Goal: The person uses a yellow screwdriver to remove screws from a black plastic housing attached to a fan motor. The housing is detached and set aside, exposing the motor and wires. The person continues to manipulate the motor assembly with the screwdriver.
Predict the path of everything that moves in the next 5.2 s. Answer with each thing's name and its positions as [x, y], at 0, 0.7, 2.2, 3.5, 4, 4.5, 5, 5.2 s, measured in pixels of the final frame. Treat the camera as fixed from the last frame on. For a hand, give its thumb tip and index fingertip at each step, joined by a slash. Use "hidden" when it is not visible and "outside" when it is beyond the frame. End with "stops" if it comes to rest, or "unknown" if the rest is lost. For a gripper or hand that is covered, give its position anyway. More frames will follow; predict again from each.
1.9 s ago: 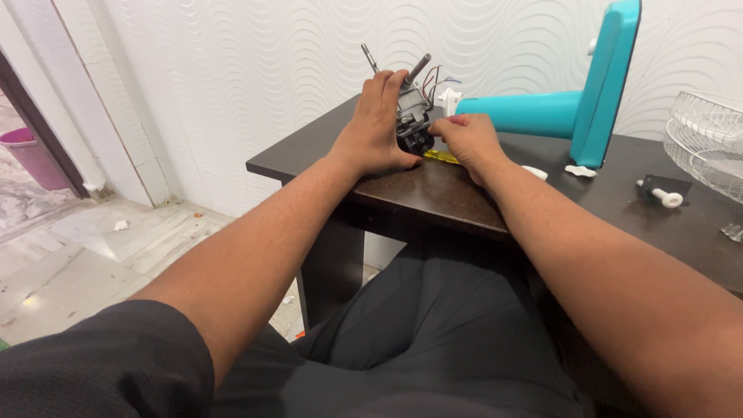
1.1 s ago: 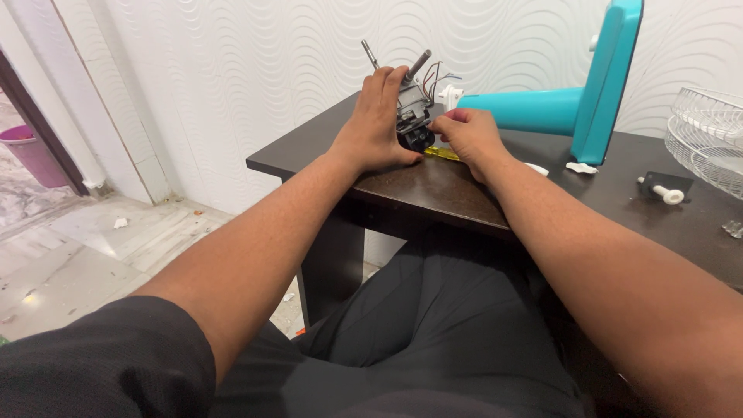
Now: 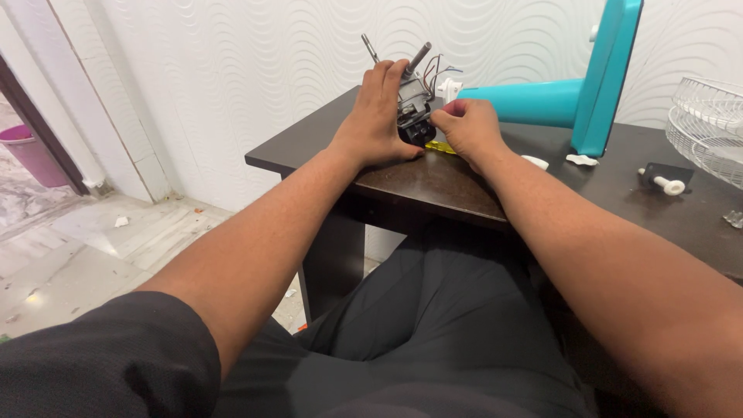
metal fan motor with wires: [409, 92] [406, 93] [395, 99] [381, 95] stops
black plastic housing: [417, 128] [416, 130] [414, 124] [401, 116] stops
yellow screwdriver: [439, 146] [439, 146] [439, 146] [445, 109] stops
left hand: [418, 152]/[404, 59] [418, 152]/[403, 59] [422, 144]/[379, 67] [413, 140]/[359, 67] stops
right hand: [433, 117]/[439, 120] [433, 120]/[435, 122] [447, 111]/[439, 118] [456, 98]/[451, 116] [456, 101]/[450, 119] [449, 96]/[449, 109] [445, 104]/[445, 106] [452, 107]/[451, 105]

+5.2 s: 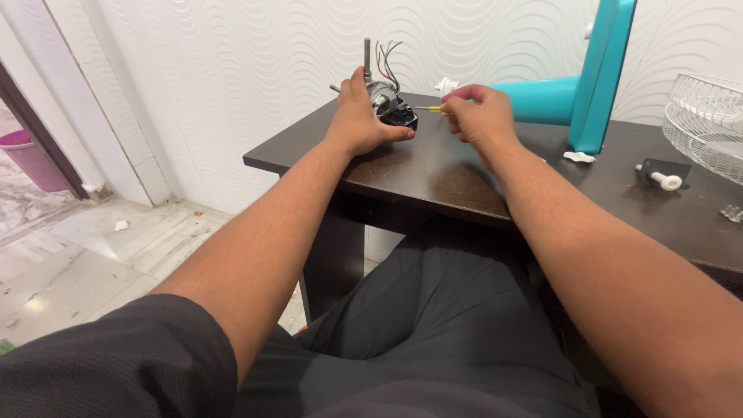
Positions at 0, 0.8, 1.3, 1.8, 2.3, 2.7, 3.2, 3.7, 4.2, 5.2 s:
metal fan motor with wires: [378, 95] [397, 94] [402, 92] [400, 99] stops
black plastic housing: [399, 117] [407, 127] stops
yellow screwdriver: [440, 109] [442, 126] [445, 142] stops
left hand: [411, 139]/[356, 67] [411, 151]/[392, 57] [413, 152]/[402, 55] [420, 155]/[394, 61] [420, 152]/[378, 61] [421, 150]/[393, 66] [421, 149]/[413, 112] [421, 150]/[410, 119] [417, 146]/[401, 124] [414, 147]/[404, 121]
right hand: [448, 107]/[447, 105] [425, 117]/[430, 118] [428, 117]/[432, 120] [429, 119]/[434, 123] [432, 114]/[436, 117] [435, 113]/[441, 115] [433, 114]/[441, 114] [432, 115]/[438, 108] stops

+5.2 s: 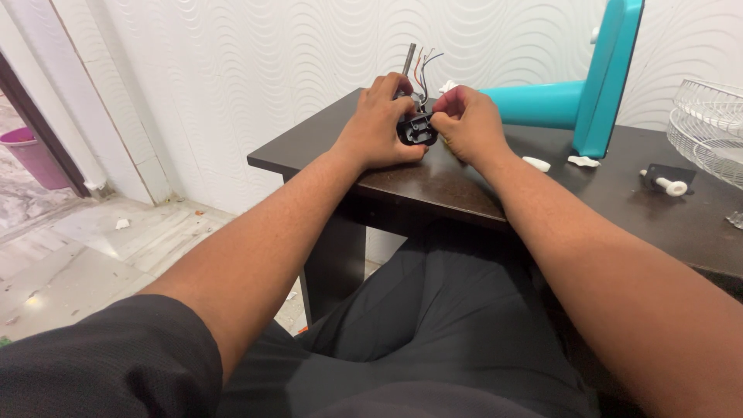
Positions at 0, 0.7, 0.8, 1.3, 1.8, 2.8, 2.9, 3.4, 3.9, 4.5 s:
left hand: [419, 150]/[408, 123] [421, 149]/[409, 122] [421, 149]/[409, 123] [421, 149]/[414, 121] [420, 150]/[419, 116] [420, 151]/[423, 114] [420, 151]/[423, 114] [420, 151]/[425, 114] [425, 146]/[420, 110] [418, 142]/[406, 110]
right hand: [437, 118]/[440, 112] [434, 118]/[438, 120] [433, 119]/[437, 119] [434, 120]/[439, 116] [433, 117]/[437, 117] [431, 116]/[436, 121] [432, 116]/[437, 121] [437, 118]/[440, 119] [505, 109]/[511, 111] outside

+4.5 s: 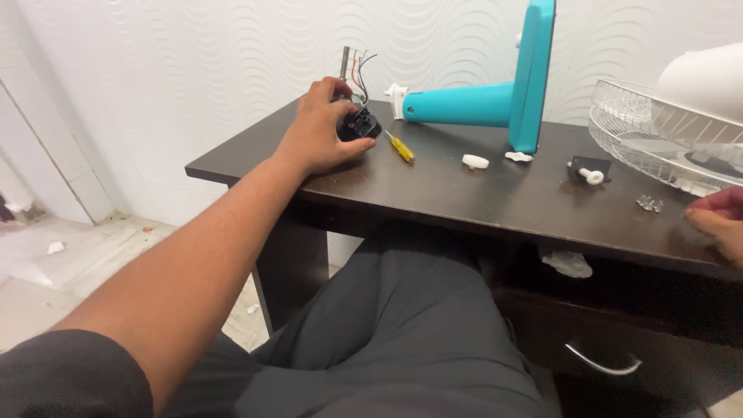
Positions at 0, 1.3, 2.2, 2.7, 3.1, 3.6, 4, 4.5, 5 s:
black plastic housing: [361, 124] [357, 122] [391, 116] [389, 103] [390, 89] [412, 98] [429, 106] [423, 125] [425, 127]
left hand: [367, 146]/[354, 114] [366, 144]/[347, 116] [342, 121]/[346, 118] [325, 116]/[328, 105] [325, 115]/[321, 81] [319, 109]/[314, 79] [323, 101]/[313, 83] [317, 99]/[311, 89] [310, 102]/[309, 91]
right hand: [688, 211]/[696, 213] [463, 144]/[465, 133] [384, 133]/[388, 105] [388, 127]/[387, 84] [382, 106]/[392, 80] [413, 90]/[417, 81] [419, 114]/[438, 94] [429, 129]/[429, 114] [431, 138]/[429, 121]

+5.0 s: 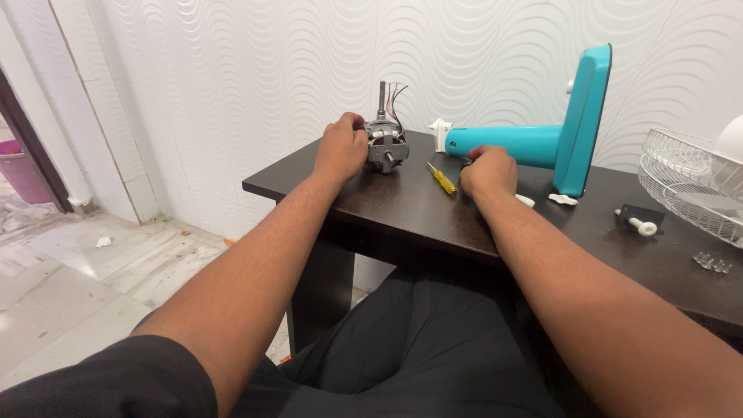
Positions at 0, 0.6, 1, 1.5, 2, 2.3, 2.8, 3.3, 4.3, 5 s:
black plastic housing: [467, 163] hidden hidden hidden [551, 208] [570, 216] stops
yellow screwdriver: [442, 179] [442, 179] [442, 179] [442, 179] [442, 179] [442, 179] [438, 168] [437, 146] stops
left hand: [359, 132]/[359, 121] [386, 137]/[361, 120] [388, 146]/[363, 121] [388, 148]/[376, 120] [384, 147]/[379, 121] [362, 145]/[367, 118] [387, 143]/[362, 119] [382, 132]/[357, 117] [380, 138]/[356, 114] [360, 139]/[345, 117]
right hand: [472, 174]/[471, 158] [477, 169]/[477, 152] [471, 179]/[463, 168] [504, 206]/[499, 186] [550, 216]/[551, 190] [447, 174]/[465, 158] [441, 173]/[452, 175] [441, 149]/[445, 153] [441, 149]/[448, 149] [447, 148]/[454, 152]

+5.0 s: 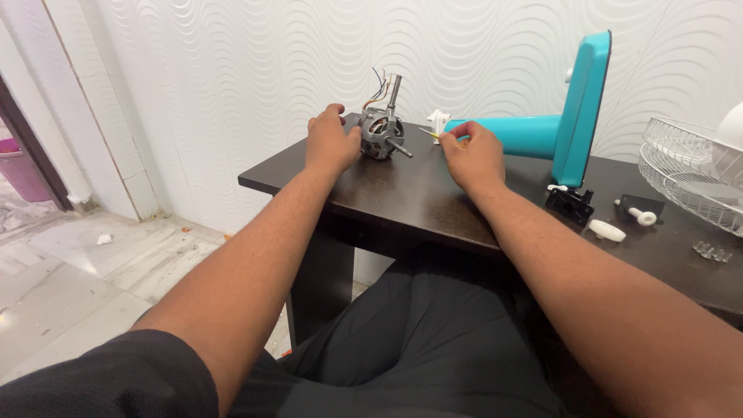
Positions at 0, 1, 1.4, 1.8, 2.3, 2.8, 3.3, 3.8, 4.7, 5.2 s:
yellow screwdriver: [438, 137] [416, 147] [416, 146] [416, 145] [417, 148] [413, 153] [427, 144] [418, 153] stops
left hand: [357, 130]/[341, 108] [387, 132]/[383, 152] [385, 129]/[384, 150] [385, 129]/[383, 150] [384, 129]/[382, 147] [380, 123]/[381, 135] [379, 129]/[376, 151] [377, 123]/[377, 144] [374, 112]/[369, 149] [363, 109]/[363, 141]
right hand: [445, 138]/[452, 142] [425, 143]/[433, 147] [425, 143]/[432, 148] [426, 143]/[433, 147] [426, 144]/[434, 148] [422, 151]/[430, 155] [443, 135]/[445, 142] [425, 146]/[431, 149] [428, 141]/[432, 145] [432, 143]/[436, 148]

